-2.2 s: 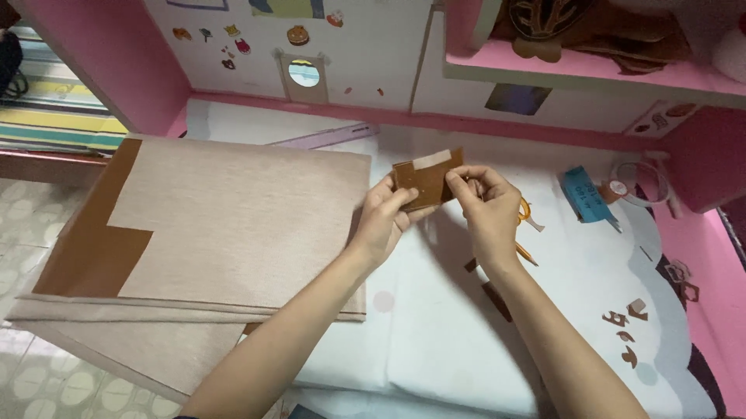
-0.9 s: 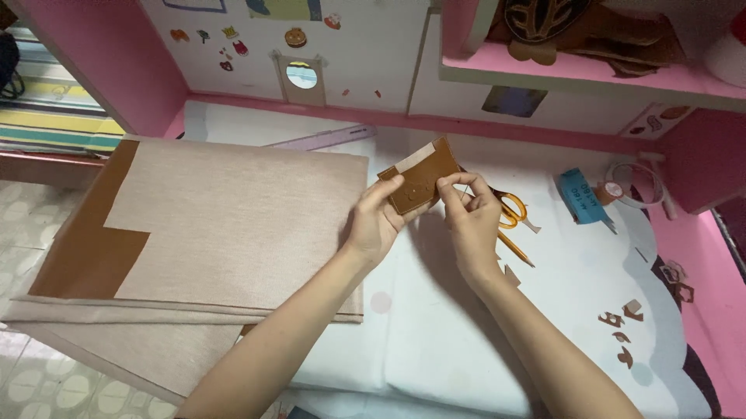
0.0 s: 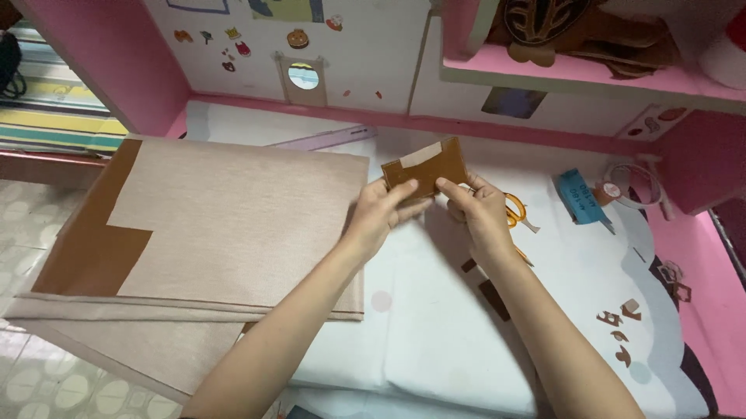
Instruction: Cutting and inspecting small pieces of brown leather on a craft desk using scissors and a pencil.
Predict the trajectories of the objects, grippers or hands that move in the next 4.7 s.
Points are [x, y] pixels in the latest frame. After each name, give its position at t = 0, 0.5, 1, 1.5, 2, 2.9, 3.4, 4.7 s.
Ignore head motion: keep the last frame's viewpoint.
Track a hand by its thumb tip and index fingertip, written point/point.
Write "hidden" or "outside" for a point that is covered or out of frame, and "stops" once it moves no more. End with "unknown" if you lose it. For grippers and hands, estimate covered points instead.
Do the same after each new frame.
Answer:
small brown leather card holder: [424, 170] [423, 171] [417, 171] [423, 175] [429, 167] [426, 166] [424, 168] [431, 197]
left hand: [421, 184]/[418, 180] [408, 181]/[415, 176] [427, 186]/[419, 183] [431, 192]/[424, 185] [413, 181]/[423, 185] [427, 190]/[421, 184] [431, 190]/[420, 184] [418, 215]/[426, 179]
right hand: [438, 181]/[445, 172] [435, 181]/[442, 170] [430, 185]/[434, 178] [433, 190]/[439, 186] [437, 181]/[446, 186] [437, 179]/[442, 173] [436, 181]/[439, 177] [440, 221]/[441, 213]

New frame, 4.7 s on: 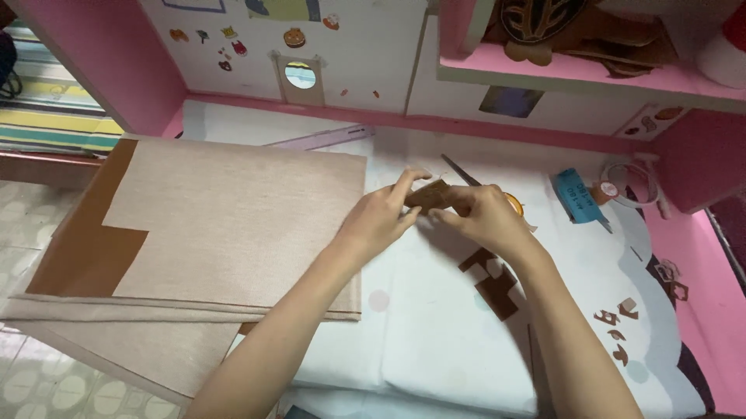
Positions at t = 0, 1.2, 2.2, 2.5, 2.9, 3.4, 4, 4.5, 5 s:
small brown leather card holder: [429, 196] [445, 174] [439, 178] [442, 180] [418, 161] [411, 162] [413, 162] [419, 165] [423, 166]
left hand: [416, 213]/[424, 177] [430, 188]/[419, 169] [424, 176]/[439, 181] [425, 186]/[420, 180] [396, 168]/[395, 167] [392, 167]/[389, 167] [391, 168]/[390, 171] [399, 171]/[396, 172] [400, 172]/[398, 172]
right hand: [439, 219]/[440, 212] [433, 181]/[436, 184] [430, 181]/[448, 201] [425, 182]/[427, 186] [463, 176]/[443, 158] [452, 175]/[452, 171] [446, 178]/[447, 172] [447, 181]/[446, 176] [437, 186]/[438, 180]

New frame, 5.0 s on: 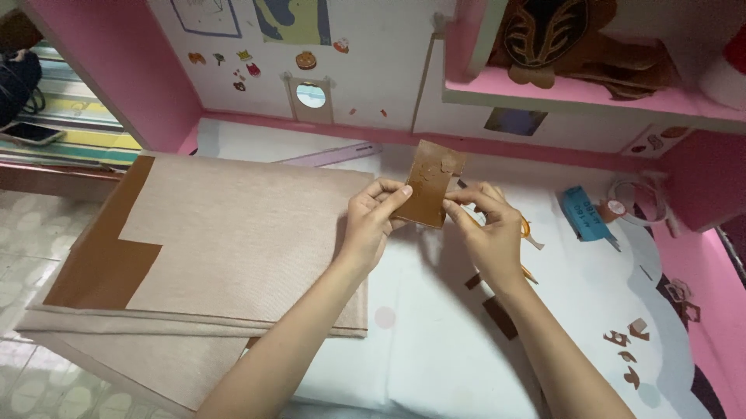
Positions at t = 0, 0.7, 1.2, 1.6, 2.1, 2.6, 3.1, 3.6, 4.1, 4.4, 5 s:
small brown leather card holder: [430, 184] [434, 188] [439, 190] [439, 193] [439, 191] [440, 191] [442, 192] [444, 198] [443, 201] stops
sewing needle with thread: [444, 198] [445, 203] [450, 205] [450, 204] [451, 204] [453, 206] [455, 206] [461, 211] stops
left hand: [408, 190]/[406, 190] [411, 190]/[407, 190] [415, 195]/[412, 193] [416, 197]/[414, 195] [415, 194]/[414, 192] [417, 196]/[417, 193] [418, 198]/[418, 197] [424, 203]/[425, 203] [427, 205]/[426, 207] stops
right hand: [445, 204]/[445, 198] [442, 209]/[441, 200] [445, 209]/[444, 208] [448, 207]/[446, 212] [448, 206]/[446, 209] [449, 206]/[448, 209] [453, 210]/[449, 213] [455, 215]/[444, 209] [452, 212]/[442, 205] [451, 213]/[441, 207] [449, 214]/[450, 209]

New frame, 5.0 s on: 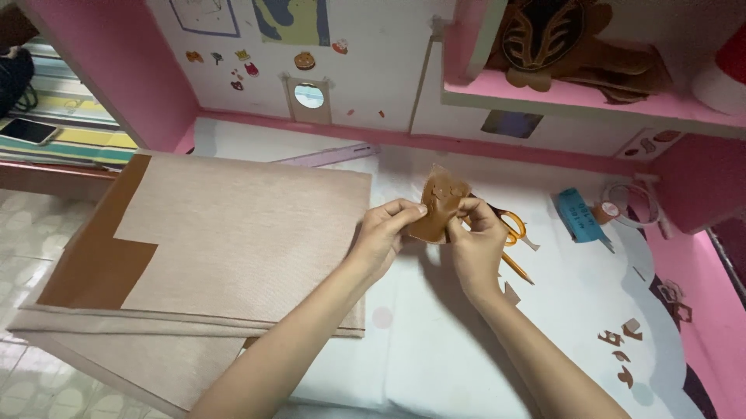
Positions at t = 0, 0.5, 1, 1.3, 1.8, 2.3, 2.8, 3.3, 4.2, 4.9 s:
small brown leather card holder: [439, 206] [427, 195] [433, 201] [426, 192] [432, 235] [429, 230] [424, 232] [425, 220] [419, 215] [422, 207]
sewing needle with thread: [458, 213] [444, 207] [449, 211] [463, 190] [439, 205] [438, 206] [441, 203] [433, 210] [484, 191] [422, 212]
left hand: [423, 210]/[425, 210] [409, 195]/[407, 197] [416, 201]/[415, 202] [407, 194]/[408, 196] [430, 217]/[433, 216] [432, 217]/[429, 215] [432, 217]/[426, 220] [432, 216]/[429, 210] [419, 210]/[411, 205] [422, 214]/[419, 207]
right hand: [446, 215]/[447, 210] [437, 214]/[439, 211] [444, 215]/[442, 211] [474, 193]/[464, 187] [435, 208]/[439, 211] [434, 212]/[438, 209] [443, 207]/[445, 206] [432, 211]/[433, 214] [494, 180]/[487, 178] [422, 217]/[433, 221]

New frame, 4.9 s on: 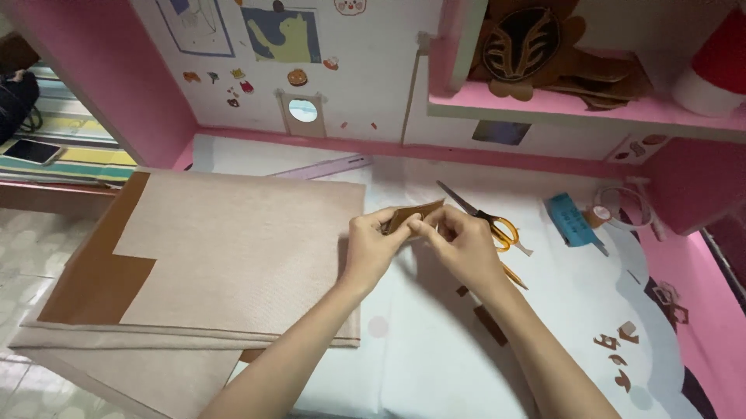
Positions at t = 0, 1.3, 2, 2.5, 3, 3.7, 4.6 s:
small brown leather card holder: [414, 216] [426, 243] [424, 207] [412, 214] [399, 208] [404, 212] [410, 211]
sewing needle with thread: [414, 221] [458, 211] [436, 209] [426, 216] stops
left hand: [414, 224]/[411, 217] [431, 239]/[429, 223] [405, 204]/[406, 206] [424, 217]/[419, 216] [411, 206]/[407, 204] [422, 209]/[417, 213] [419, 217]/[412, 221]
right hand: [413, 226]/[425, 230] [457, 211]/[460, 209] [439, 210]/[441, 209] [430, 217]/[428, 215] [445, 207]/[443, 198] [432, 220]/[426, 216] [433, 219]/[427, 214]

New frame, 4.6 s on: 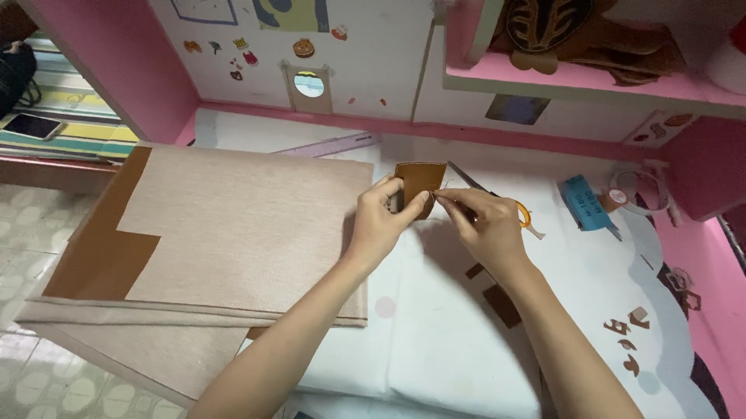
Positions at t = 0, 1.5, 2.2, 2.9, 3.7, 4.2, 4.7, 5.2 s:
small brown leather card holder: [420, 190] [422, 202] [423, 207] [424, 211] [425, 207] stops
sewing needle with thread: [432, 193] [444, 201] [443, 206] [442, 210] [443, 205] [454, 192] stops
left hand: [428, 195]/[421, 200] [419, 217]/[429, 195] [413, 220]/[421, 195] [407, 218]/[417, 199] [410, 215]/[424, 198] [407, 217]/[422, 199] [407, 219]/[421, 206] [415, 219]/[431, 200]
right hand: [444, 198]/[437, 193] [453, 198]/[450, 198] [451, 204]/[447, 202] [450, 206]/[445, 205] [446, 206]/[449, 205] [457, 187]/[457, 191] [454, 190]/[455, 197] [450, 191]/[453, 199]

